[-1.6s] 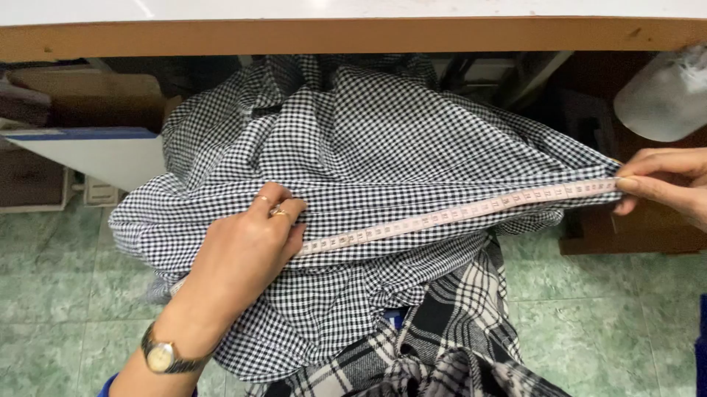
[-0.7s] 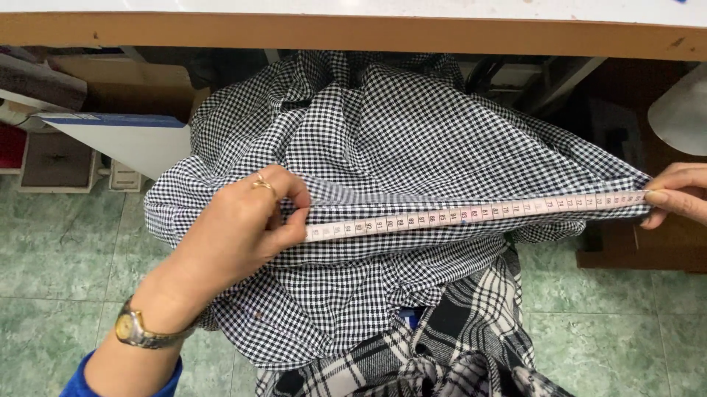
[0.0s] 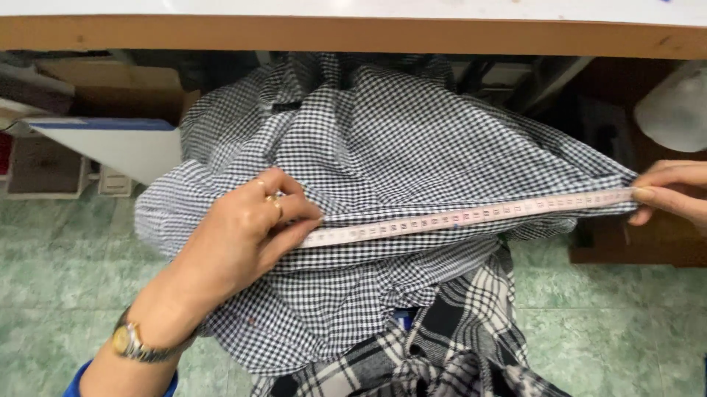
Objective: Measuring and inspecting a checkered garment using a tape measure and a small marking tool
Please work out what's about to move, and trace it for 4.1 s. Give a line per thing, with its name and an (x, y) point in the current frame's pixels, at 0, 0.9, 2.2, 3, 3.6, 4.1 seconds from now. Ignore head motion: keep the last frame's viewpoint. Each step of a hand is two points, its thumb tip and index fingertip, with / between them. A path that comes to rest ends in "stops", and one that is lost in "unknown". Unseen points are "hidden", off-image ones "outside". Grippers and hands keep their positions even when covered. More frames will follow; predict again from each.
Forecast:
pink and yellow tape measure: (470, 217) (452, 220) (457, 215) (473, 218) (459, 219) (454, 221)
left hand: (315, 229)/(318, 214) (276, 224)/(306, 230) (298, 241)/(277, 238) (299, 240)/(260, 241) (296, 241)/(290, 228) (293, 244)/(289, 236)
right hand: (637, 197)/(626, 197) (653, 203)/(637, 208) (649, 202)/(640, 208) (642, 208)/(633, 221) (645, 203)/(642, 212) (647, 202)/(638, 208)

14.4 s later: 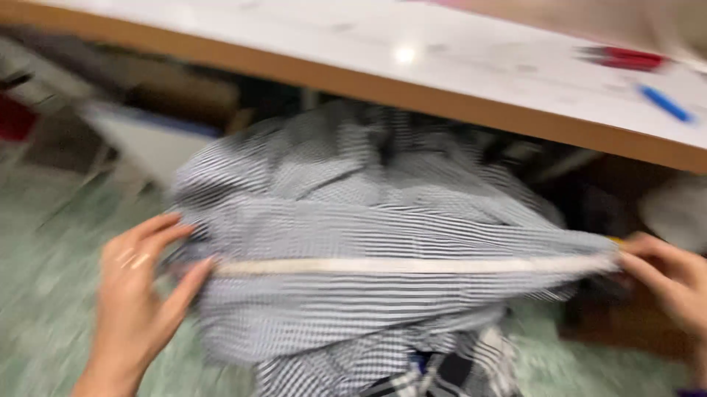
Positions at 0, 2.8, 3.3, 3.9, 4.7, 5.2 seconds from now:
black-and-white gingham shirt: (365, 243) (350, 211) (350, 211) (361, 249) (318, 242) (329, 241)

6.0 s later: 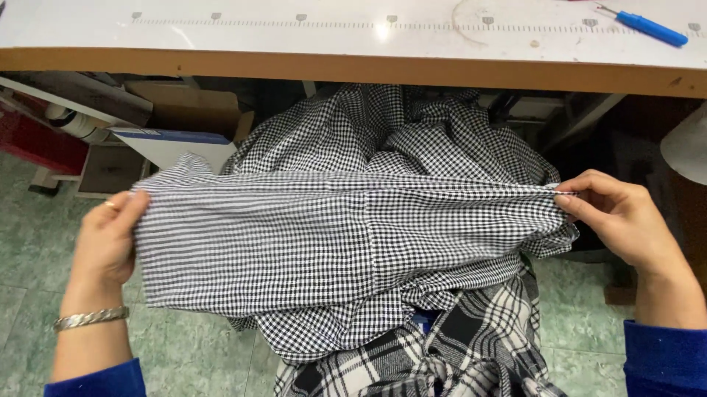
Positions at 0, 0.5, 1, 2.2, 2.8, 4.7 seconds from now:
black-and-white gingham shirt: (359, 226) (354, 228) (362, 225) (376, 227) (367, 232) (355, 230)
left hand: (146, 198)/(152, 201) (124, 198)/(130, 203) (23, 196)/(67, 171) (148, 222)/(169, 225) (159, 225)/(161, 224) (151, 225)/(157, 227)
right hand: (559, 202)/(556, 198) (563, 206)/(557, 201) (657, 205)/(654, 199) (592, 237)/(575, 237) (523, 240)/(512, 244) outside/(438, 376)

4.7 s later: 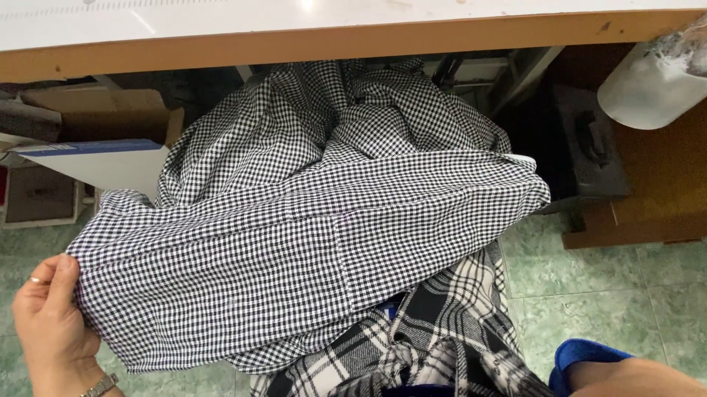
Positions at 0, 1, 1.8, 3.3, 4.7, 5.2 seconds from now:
left hand: (69, 260)/(78, 261) (32, 233)/(45, 247) (28, 224)/(21, 265) (45, 225)/(56, 238) (49, 227)/(58, 244) (51, 227)/(58, 247)
right hand: outside/(394, 388) (536, 115)/(533, 124) (528, 153)/(532, 151) (531, 157)/(521, 147) stops

